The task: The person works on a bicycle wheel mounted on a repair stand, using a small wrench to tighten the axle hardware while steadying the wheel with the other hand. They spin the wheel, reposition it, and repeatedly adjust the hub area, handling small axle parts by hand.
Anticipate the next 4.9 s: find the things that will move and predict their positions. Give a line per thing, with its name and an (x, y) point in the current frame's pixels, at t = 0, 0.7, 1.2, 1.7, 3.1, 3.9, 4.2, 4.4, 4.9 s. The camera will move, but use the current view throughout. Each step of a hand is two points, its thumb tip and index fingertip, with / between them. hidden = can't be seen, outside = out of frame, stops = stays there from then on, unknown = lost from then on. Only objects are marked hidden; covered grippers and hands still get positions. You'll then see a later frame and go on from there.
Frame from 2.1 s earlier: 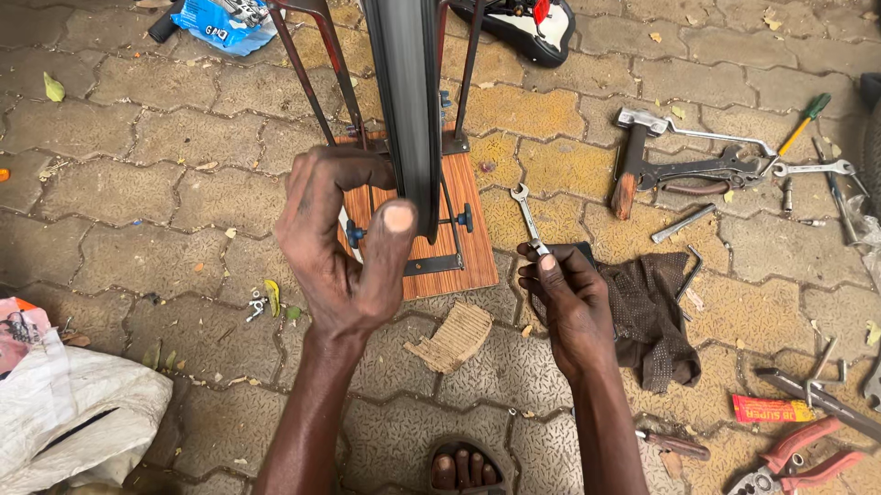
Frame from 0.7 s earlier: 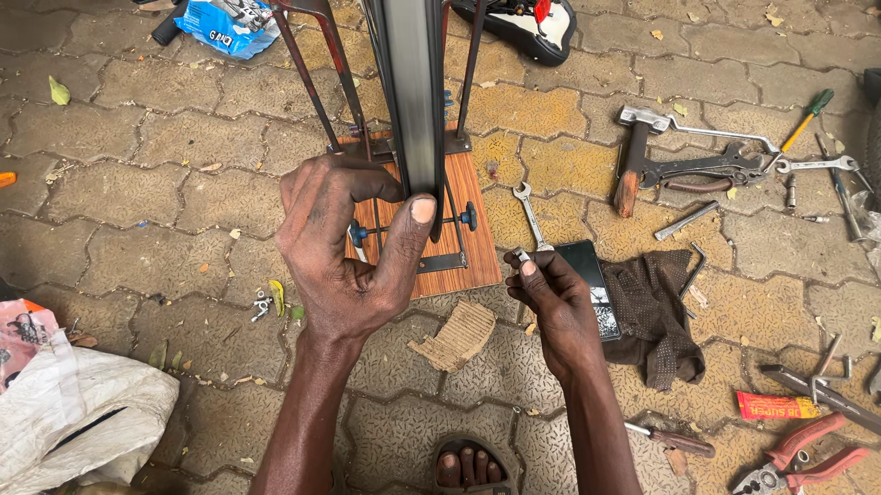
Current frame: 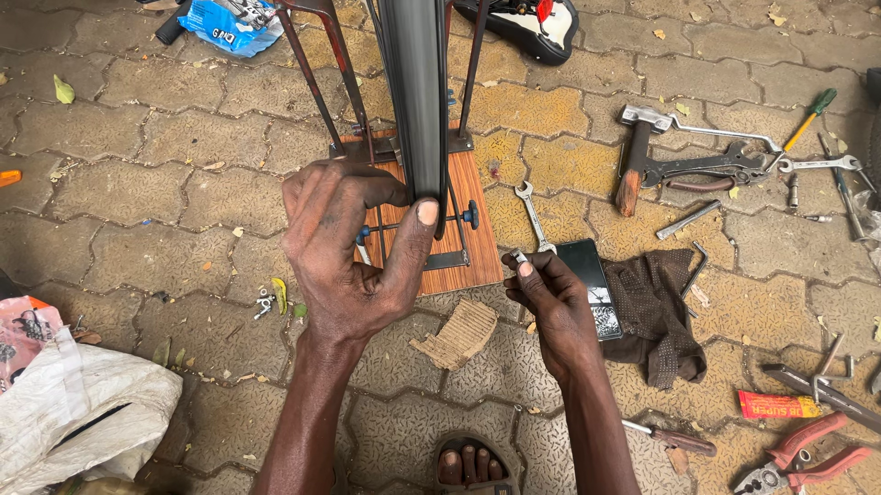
black bicycle wheel without tire: (417, 96) (418, 94) (415, 87) (405, 96) outside outside outside outside outside
small round metal spoke wrench: (519, 258) (518, 259) (523, 259) (529, 257) (470, 85) hidden hidden hidden outside
left hand: (427, 206)/(403, 204) (426, 202)/(394, 187) (431, 215)/(418, 207) (424, 242)/(417, 221) (383, 73)/(404, 103) unknown
right hand: (520, 269)/(512, 271) (519, 270)/(513, 273) (524, 269)/(516, 270) (532, 266)/(524, 272) (455, 127)/(478, 30) outside outside outside outside

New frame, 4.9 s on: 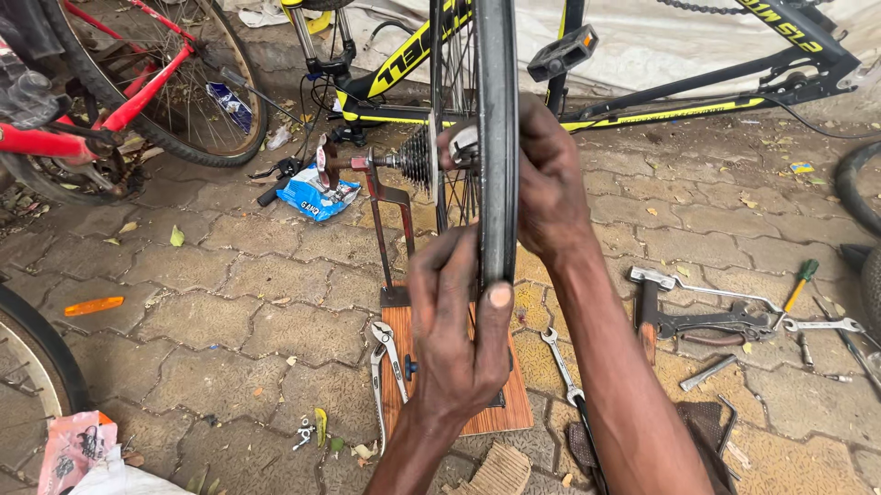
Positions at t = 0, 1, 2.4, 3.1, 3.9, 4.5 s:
black bicycle wheel without tire: (485, 158) (490, 161) (480, 167) (498, 197) (483, 288) (486, 287)
small round metal spoke wrench: (464, 144) hidden hidden hidden (573, 404) (566, 417)
left hand: (502, 278)/(471, 217) (504, 185)/(473, 128) (497, 137)/(475, 106) (506, 170)/(500, 173) (463, 338)/(465, 325) (503, 342)/(475, 338)
right hand: (486, 142)/(485, 128) (528, 123)/(491, 111) (469, 162)/(479, 108) (511, 167)/(514, 167) (574, 418)/(576, 411) (564, 427)/(563, 422)

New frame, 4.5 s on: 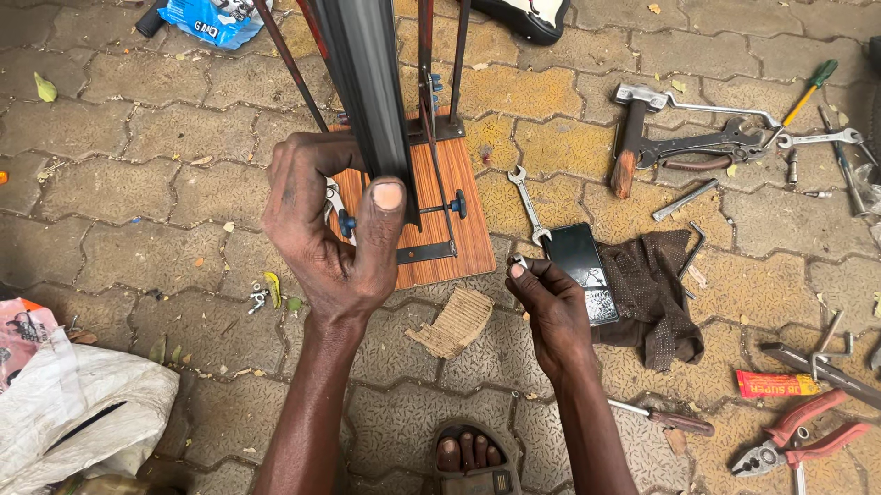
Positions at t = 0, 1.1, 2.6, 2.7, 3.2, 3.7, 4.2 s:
black bicycle wheel without tire: (374, 94) (376, 92) (370, 76) (365, 71) (356, 84) stops
left hand: (396, 178)/(365, 177) (394, 187)/(376, 181) (402, 209)/(388, 207) (405, 213)/(392, 207) (345, 195)/(382, 211) (364, 195)/(372, 172) (367, 203)/(396, 208)

